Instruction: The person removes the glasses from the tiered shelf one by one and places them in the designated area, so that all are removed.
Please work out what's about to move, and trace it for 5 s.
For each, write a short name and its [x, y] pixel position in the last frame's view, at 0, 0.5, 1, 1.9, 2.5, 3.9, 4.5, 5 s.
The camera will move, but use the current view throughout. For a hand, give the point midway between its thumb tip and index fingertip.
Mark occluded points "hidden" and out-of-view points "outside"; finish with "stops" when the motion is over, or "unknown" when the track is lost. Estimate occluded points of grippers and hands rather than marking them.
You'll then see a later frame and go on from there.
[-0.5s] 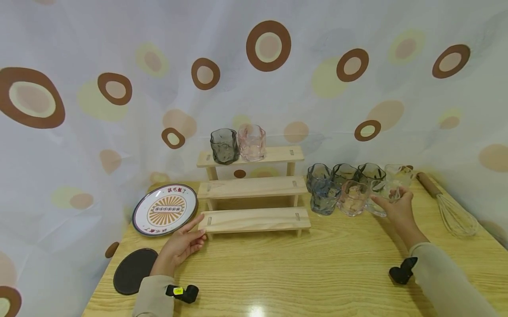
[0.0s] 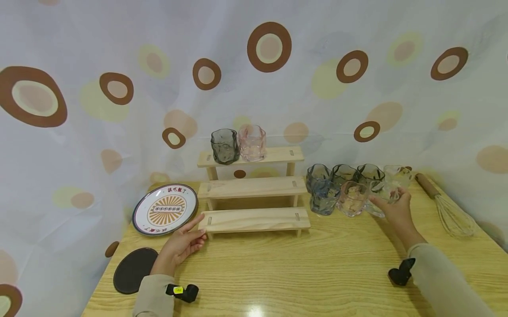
pink textured glass: [252, 143] [252, 143] [252, 143] [252, 143] [252, 143] [253, 142] [271, 144] [308, 144]
right hand: [386, 189] [394, 187] [389, 173] [324, 149] [286, 139] [258, 134] [275, 136] [312, 135]

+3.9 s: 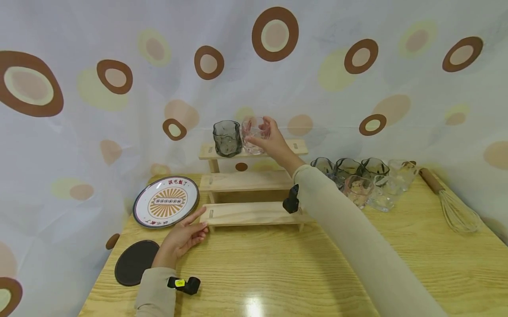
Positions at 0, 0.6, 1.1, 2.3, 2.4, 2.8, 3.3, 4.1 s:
pink textured glass: [256, 135] [274, 138] [313, 137] [413, 159] [420, 162] [429, 177] [424, 188] [418, 194]
right hand: [261, 127] [279, 129] [317, 128] [418, 149] [422, 152] [430, 166] [426, 177] [420, 185]

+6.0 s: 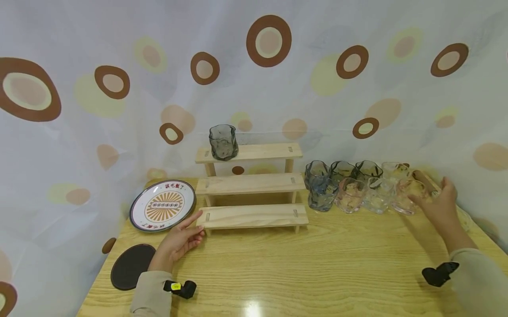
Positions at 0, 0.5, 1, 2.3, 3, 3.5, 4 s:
dark gray textured glass: [223, 142] [223, 142] [223, 142] [223, 142] [223, 142] [224, 142] [239, 147]
right hand: [426, 182] [404, 163] [343, 146] [236, 137] [230, 133] [231, 133] [245, 139]

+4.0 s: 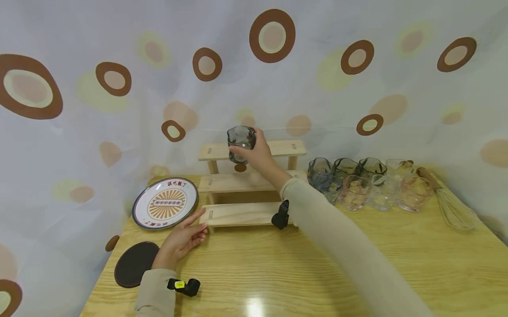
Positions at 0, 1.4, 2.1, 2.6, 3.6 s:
dark gray textured glass: [241, 144] [363, 177] [386, 201] [382, 208] [379, 209]
right hand: [247, 136] [366, 169] [390, 193] [384, 200] [383, 201]

